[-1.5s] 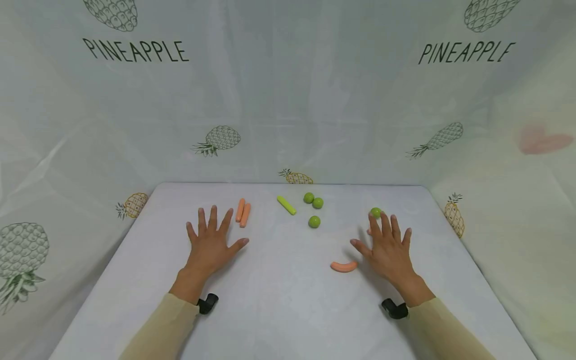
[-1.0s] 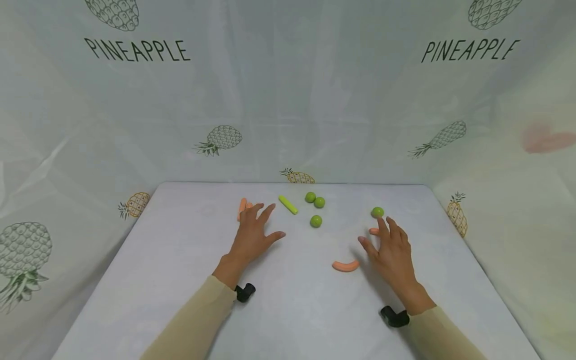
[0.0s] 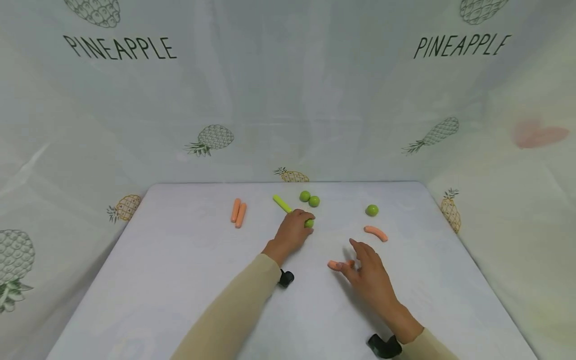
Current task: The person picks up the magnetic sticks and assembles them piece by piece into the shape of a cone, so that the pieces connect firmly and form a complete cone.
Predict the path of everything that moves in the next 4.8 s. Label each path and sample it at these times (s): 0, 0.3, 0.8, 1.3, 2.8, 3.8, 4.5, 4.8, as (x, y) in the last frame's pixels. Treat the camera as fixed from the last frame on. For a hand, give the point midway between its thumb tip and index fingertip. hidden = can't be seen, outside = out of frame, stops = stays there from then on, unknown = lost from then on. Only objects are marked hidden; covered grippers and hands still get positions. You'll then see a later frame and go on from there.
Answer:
green magnetic ball: (310, 222) (300, 225) (285, 232) (284, 238) (290, 241) (288, 242) (288, 247) (288, 248)
curved pink magnetic stick: (341, 265) (344, 262) (337, 256) (329, 250) (305, 245) (281, 248) (272, 250) (273, 251)
left hand: (315, 226) (306, 228) (291, 235) (288, 241) (294, 245) (284, 249) (280, 255) (280, 256)
right hand: (348, 255) (339, 255) (335, 255) (331, 254) (305, 248) (284, 263) (317, 255) (359, 249)

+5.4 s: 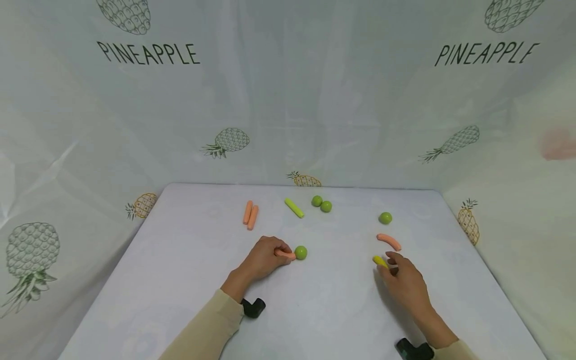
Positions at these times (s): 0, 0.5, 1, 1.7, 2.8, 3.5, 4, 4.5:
green magnetic ball: (301, 253) (301, 254) (301, 254) (305, 254) (316, 260) (324, 260) (327, 261) (334, 261)
curved pink magnetic stick: (285, 254) (285, 255) (285, 255) (290, 256) (302, 262) (311, 268) (321, 272) (328, 274)
curved yellow magnetic stick: (383, 263) (369, 263) (369, 261) (336, 241) (325, 243) stops
left hand: (293, 260) (292, 261) (292, 261) (297, 261) (309, 268) (318, 273) (326, 279) (333, 283)
right hand: (387, 264) (371, 263) (366, 265) (339, 238) (327, 242) (328, 244) (330, 254) (336, 263)

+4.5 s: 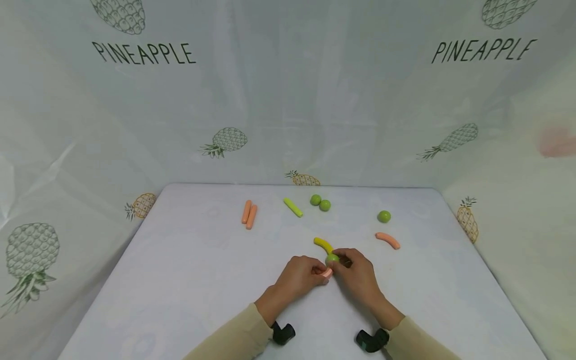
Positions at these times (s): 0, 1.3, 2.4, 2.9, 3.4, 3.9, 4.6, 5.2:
green magnetic ball: (315, 200) (315, 200) (316, 202) (311, 199) (306, 197) (307, 207) (309, 239) (312, 240)
left hand: (331, 281) (314, 196) (319, 203) (315, 202) (310, 198) (310, 210) (313, 244) (316, 244)

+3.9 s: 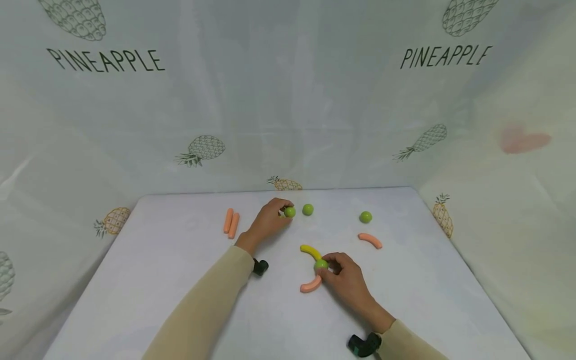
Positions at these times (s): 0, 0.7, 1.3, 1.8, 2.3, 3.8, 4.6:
green magnetic ball: (321, 266) (322, 267) (322, 267) (321, 268) (315, 271) (288, 274) (264, 266)
curved pink magnetic stick: (311, 286) (311, 286) (311, 286) (311, 286) (302, 287) hidden (266, 244)
curved yellow magnetic stick: (311, 251) (311, 251) (311, 251) (311, 251) (311, 254) (301, 265) (279, 275)
green magnetic ball: (290, 212) (293, 245) (296, 246) (297, 245) (296, 246) (298, 246) (296, 268)
left hand: (294, 215) (297, 249) (300, 249) (301, 248) (296, 251) (295, 280) (270, 273)
right hand: (322, 270) (323, 270) (324, 270) (323, 271) (318, 275) (312, 273) (339, 255)

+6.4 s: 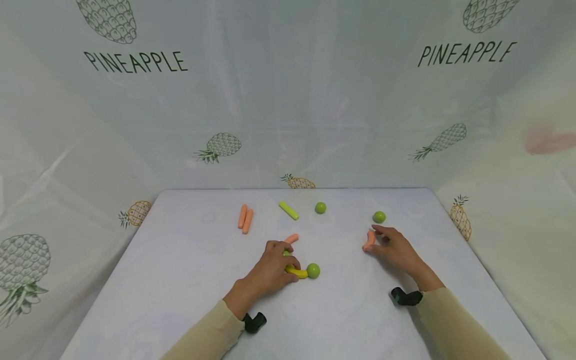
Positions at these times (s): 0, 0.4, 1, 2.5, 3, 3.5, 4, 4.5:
green magnetic ball: (286, 255) (286, 255) (289, 256) (297, 275) stops
curved pink magnetic stick: (291, 239) (292, 239) (294, 240) (294, 248) (295, 250) (296, 250) (296, 250) (294, 258)
curved yellow magnetic stick: (297, 273) (297, 273) (300, 273) (314, 281) stops
green magnetic ball: (313, 271) (313, 271) (316, 271) (328, 270) stops
curved pink magnetic stick: (371, 240) (371, 239) (363, 238) (329, 252) stops
left hand: (300, 279) (300, 280) (303, 280) (307, 283) (308, 282) (309, 281) (308, 273) (300, 224)
right hand: (374, 240) (371, 240) (367, 233) (333, 252) (334, 252) (338, 255) (333, 272) (334, 275)

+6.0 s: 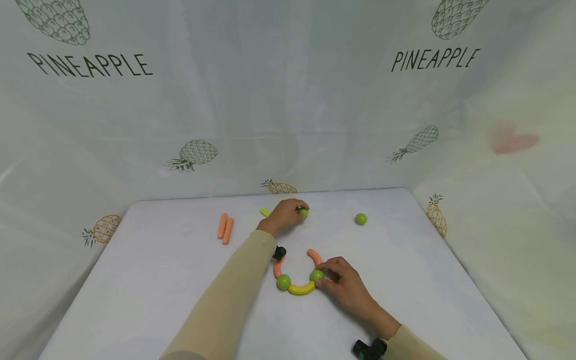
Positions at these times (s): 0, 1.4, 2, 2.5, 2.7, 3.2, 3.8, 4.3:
green magnetic ball: (303, 212) (298, 231) (291, 246) (289, 250) (289, 251) (293, 251) stops
left hand: (308, 215) (303, 232) (295, 248) (294, 255) (293, 255) (297, 256) stops
right hand: (317, 281) (317, 280) (318, 281) (317, 280) (317, 281) (317, 275) (318, 266) (316, 269)

